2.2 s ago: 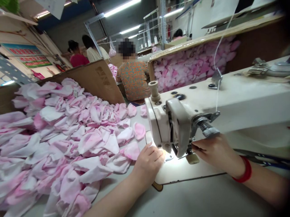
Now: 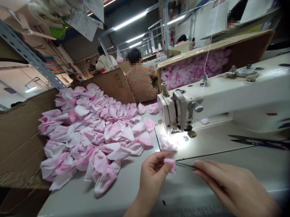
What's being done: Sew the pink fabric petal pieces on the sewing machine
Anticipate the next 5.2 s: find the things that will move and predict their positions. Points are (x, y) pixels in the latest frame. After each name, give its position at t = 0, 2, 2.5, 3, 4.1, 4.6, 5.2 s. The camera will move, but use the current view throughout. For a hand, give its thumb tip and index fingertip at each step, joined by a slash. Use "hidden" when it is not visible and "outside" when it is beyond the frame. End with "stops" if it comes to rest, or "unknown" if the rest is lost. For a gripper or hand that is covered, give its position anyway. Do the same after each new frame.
pink and white fabric petal: (169, 152) (171, 140) (173, 145) (174, 146) (172, 144) stops
metal tweezers: (187, 166) hidden (182, 145) (183, 146) hidden hidden hidden
left hand: (173, 162)/(169, 155) (168, 143)/(171, 138) (172, 149)/(173, 147) (175, 149)/(174, 149) (168, 139)/(172, 143) (169, 140)/(172, 142) (172, 140)/(171, 141)
right hand: (200, 175)/(194, 169) (183, 142)/(182, 142) (186, 144)/(188, 147) (188, 144)/(192, 149) (187, 141)/(188, 144) unknown

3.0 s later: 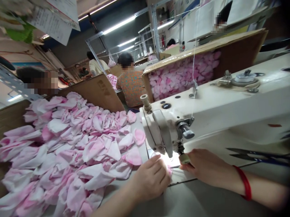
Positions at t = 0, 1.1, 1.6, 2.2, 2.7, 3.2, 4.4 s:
left hand: (167, 174)/(167, 174) (159, 160)/(165, 163) (160, 161)/(164, 161) (164, 161)/(163, 161) (164, 163)/(167, 165) (162, 161)/(167, 161) (161, 161)/(164, 163)
right hand: (183, 165)/(188, 171) (182, 159)/(184, 164) unknown

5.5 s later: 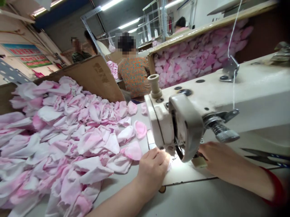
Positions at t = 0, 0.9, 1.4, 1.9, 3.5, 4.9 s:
pink and white fabric petal: (168, 163) (164, 162) (168, 165) (166, 155) (160, 156) (168, 165)
left hand: (165, 158)/(170, 158) (160, 158)/(168, 160) (167, 161)/(170, 157) (166, 164)/(171, 157) (160, 154)/(160, 156) (165, 162)/(169, 163)
right hand: (192, 151)/(199, 161) (193, 151)/(196, 159) (191, 154)/(194, 160) (195, 155)/(192, 158) (173, 165)/(165, 166) (182, 178)/(168, 168)

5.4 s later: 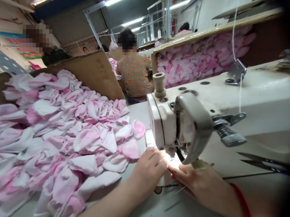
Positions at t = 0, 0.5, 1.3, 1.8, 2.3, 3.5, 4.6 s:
pink and white fabric petal: (169, 162) (167, 159) (157, 155) (161, 153) (167, 159) stops
metal tweezers: (174, 185) (176, 178) (169, 178) (165, 178) (163, 197) (173, 199) (175, 188)
left hand: (167, 164)/(169, 163) (164, 159)/(166, 160) (155, 152)/(156, 154) (158, 150)/(157, 155) (163, 162)/(167, 163) (166, 165)/(170, 161) (170, 162)/(170, 163)

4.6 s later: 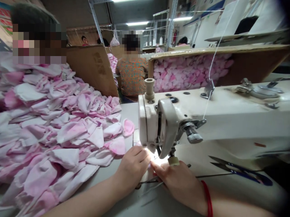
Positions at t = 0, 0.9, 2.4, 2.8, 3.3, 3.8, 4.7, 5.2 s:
pink and white fabric petal: (151, 158) (150, 160) (148, 158) (148, 158) (146, 153) (147, 153) (148, 152) (141, 145)
metal tweezers: (153, 185) hidden (162, 156) (163, 156) (161, 158) (160, 158) (161, 161) (162, 164)
left hand: (151, 160)/(152, 161) (146, 160)/(153, 158) (144, 164)/(149, 167) (143, 165)/(151, 166) (148, 162)/(153, 161) (147, 163)/(153, 159) (148, 159)/(151, 158) (148, 159)/(150, 160)
right hand: (162, 171)/(151, 163) (167, 154)/(170, 159) (170, 152)/(173, 157) (170, 155)/(173, 159) (169, 156)/(171, 160) (169, 156)/(170, 160) (169, 151)/(173, 158) (171, 159)/(172, 161)

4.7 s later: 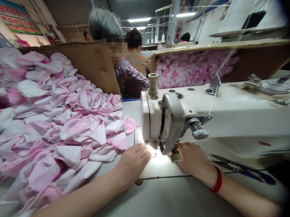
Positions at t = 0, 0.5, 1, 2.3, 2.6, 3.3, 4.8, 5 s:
pink and white fabric petal: (150, 149) (143, 142) (135, 149) (132, 111) (132, 114) stops
pink and white fabric petal: (130, 125) (130, 125) (130, 125) (130, 125) (119, 120) (132, 198) (137, 179) (137, 181)
metal tweezers: (163, 159) (163, 161) (164, 171) hidden hidden (159, 208) outside outside
left hand: (150, 156)/(152, 155) (149, 156)/(151, 157) (138, 165)/(144, 168) (131, 117)/(129, 113) (117, 117)/(116, 115) outside/(108, 205) outside/(116, 201) outside/(126, 207)
right hand: (171, 149)/(175, 155) (173, 157)/(173, 158) (174, 166)/(172, 168) unknown

